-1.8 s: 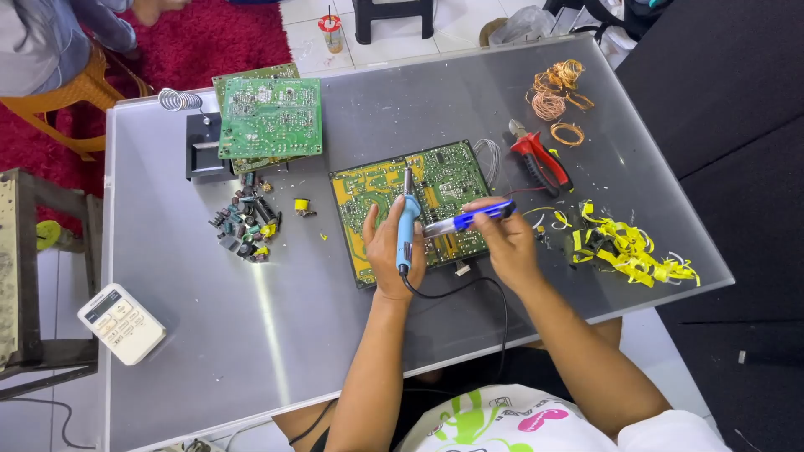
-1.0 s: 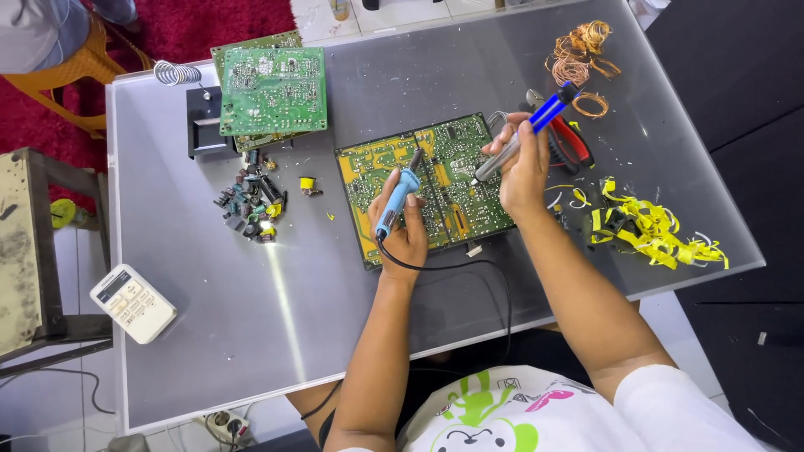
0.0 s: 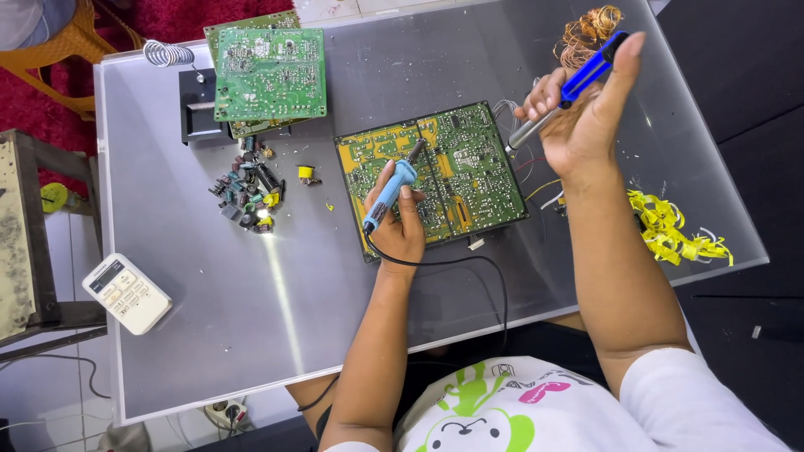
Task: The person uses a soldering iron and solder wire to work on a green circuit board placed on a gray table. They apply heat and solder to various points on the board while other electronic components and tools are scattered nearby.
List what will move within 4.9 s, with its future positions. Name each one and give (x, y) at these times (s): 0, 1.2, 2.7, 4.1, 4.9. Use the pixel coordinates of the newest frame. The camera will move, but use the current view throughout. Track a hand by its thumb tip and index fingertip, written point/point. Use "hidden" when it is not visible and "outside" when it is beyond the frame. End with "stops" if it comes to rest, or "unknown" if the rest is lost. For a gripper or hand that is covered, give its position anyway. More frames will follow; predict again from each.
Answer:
light blue soldering iron: (397, 183) (395, 184) (395, 185) (392, 188) (381, 190)
blue and silver desoldering pump: (564, 98) (507, 100) (520, 113) (532, 108) (519, 106)
left hand: (402, 192)/(390, 167) (401, 191)/(390, 166) (399, 192)/(389, 167) (398, 193)/(388, 168) (383, 193)/(380, 170)
right hand: (642, 48)/(552, 103) (518, 77)/(492, 89) (520, 105)/(513, 97) (550, 88)/(523, 98) (536, 87)/(507, 98)

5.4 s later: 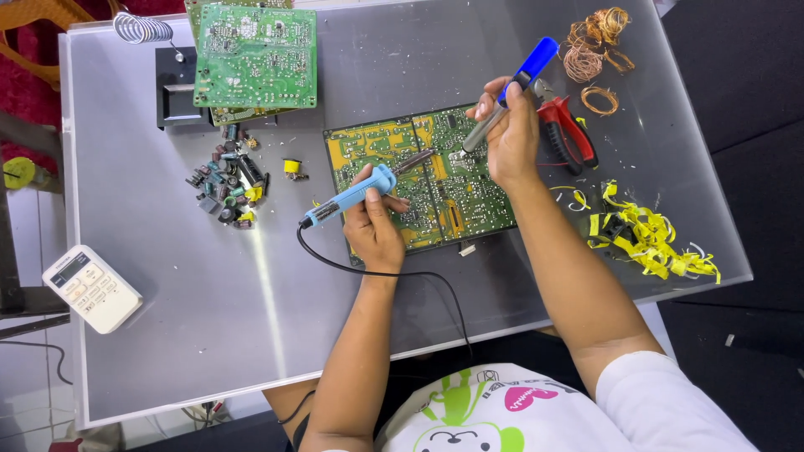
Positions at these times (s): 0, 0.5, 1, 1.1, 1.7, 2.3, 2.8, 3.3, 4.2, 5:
blue and silver desoldering pump: (507, 98) (495, 104) (556, 137) (565, 134) (595, 125) (539, 111) (518, 104) (497, 89) (565, 124) (532, 115)
right hand: (514, 86)/(491, 90) (485, 103)/(480, 92) (593, 119)/(564, 115) (637, 121)/(572, 114) (631, 105)/(598, 112) (562, 92)/(532, 100) (535, 84)/(506, 96) (486, 89)/(478, 81) (635, 116)/(553, 116) (550, 101)/(521, 117)

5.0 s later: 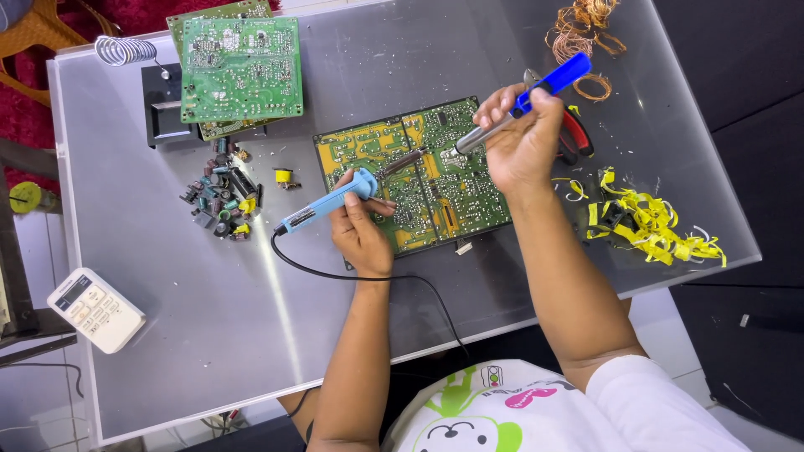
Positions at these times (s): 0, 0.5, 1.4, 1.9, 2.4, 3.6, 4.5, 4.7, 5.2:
blue and silver desoldering pump: (519, 108) (495, 106) (491, 101) (555, 124) (532, 106) (475, 101) (554, 115) (538, 112) (508, 110)
left hand: (349, 197)/(352, 172) (350, 198)/(353, 173) (352, 197)/(355, 173) (350, 197)/(354, 173) (348, 196)/(352, 172) (352, 197)/(354, 172) (332, 198)/(343, 175) stops
right hand: (536, 93)/(507, 110) (506, 90)/(483, 110) (483, 94)/(476, 93) (639, 99)/(551, 128) (554, 85)/(523, 101) (467, 97)/(457, 93) (625, 80)/(550, 117) (557, 92)/(534, 109) (524, 90)/(500, 106)

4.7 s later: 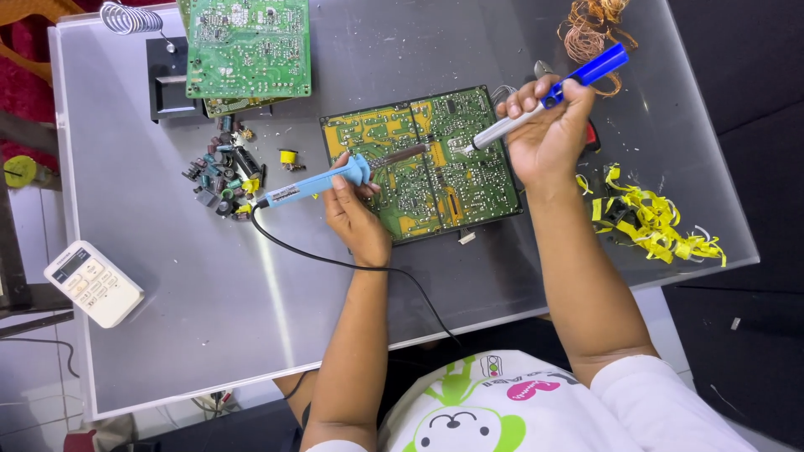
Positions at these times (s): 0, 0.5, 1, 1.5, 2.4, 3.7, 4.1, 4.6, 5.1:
light blue soldering iron: (340, 176) (342, 176) (343, 175) (342, 175) (340, 177) (315, 177) (318, 176) stops
blue and silver desoldering pump: (546, 102) (516, 99) (494, 89) (527, 123) (556, 102) (526, 91) (553, 124) (594, 116) (550, 110)
left hand: (336, 181)/(347, 158) (337, 179)/(347, 157) (339, 179)/(349, 156) (337, 178)/(345, 157) (337, 180)/(348, 159) (310, 180)/(322, 158) (315, 177)/(322, 157) stops
right hand: (567, 82)/(542, 99) (533, 79)/(509, 94) (493, 80)/(474, 86) (556, 100)/(531, 103) (579, 85)/(556, 96) (521, 80)/(509, 87) (592, 104)/(559, 104) (669, 92)/(598, 108) (575, 88)/(544, 101)

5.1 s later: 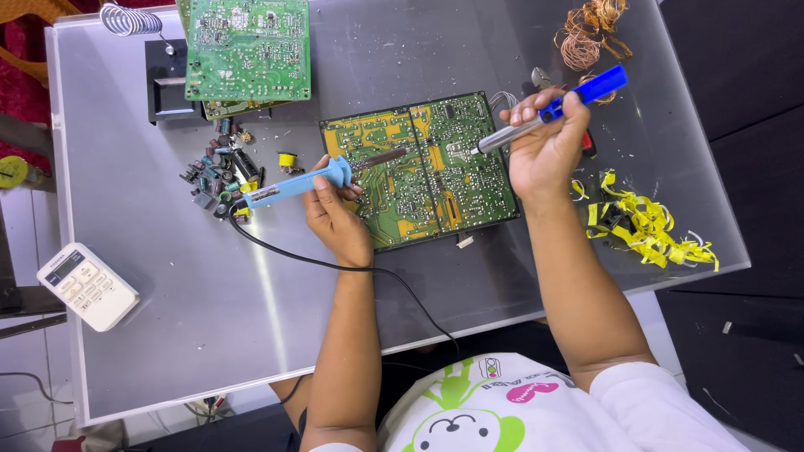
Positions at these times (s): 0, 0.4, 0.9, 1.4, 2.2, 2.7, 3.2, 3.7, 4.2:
blue and silver desoldering pump: (548, 114) (525, 112) (517, 114) (505, 115) (539, 118) (548, 119) (528, 112) (515, 107) (519, 118)
right hand: (572, 93)/(542, 106) (543, 92)/(516, 107) (529, 96)/(505, 109) (516, 100)/(489, 112) (542, 109)/(536, 101) (563, 104)/(547, 98) (526, 106)/(518, 94) (505, 103)/(499, 96) (558, 92)/(502, 121)

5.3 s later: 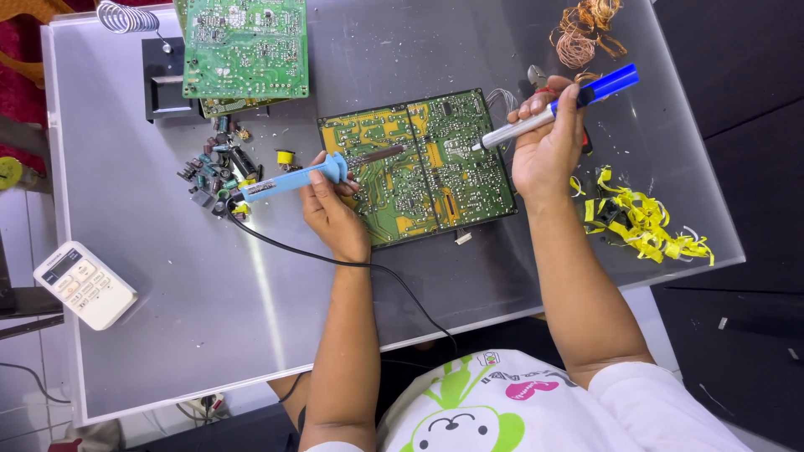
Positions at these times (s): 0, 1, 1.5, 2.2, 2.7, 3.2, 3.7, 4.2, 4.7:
blue and silver desoldering pump: (555, 110) (525, 106) (519, 98) (526, 109) (545, 107) (526, 105) (549, 132) (574, 116) (528, 112)
right hand: (576, 89)/(554, 83) (521, 95)/(514, 86) (513, 89)/(505, 83) (535, 93)/(520, 98) (553, 86)/(545, 77) (522, 91)/(518, 85) (626, 116)/(559, 117) (601, 91)/(585, 94) (540, 92)/(524, 92)

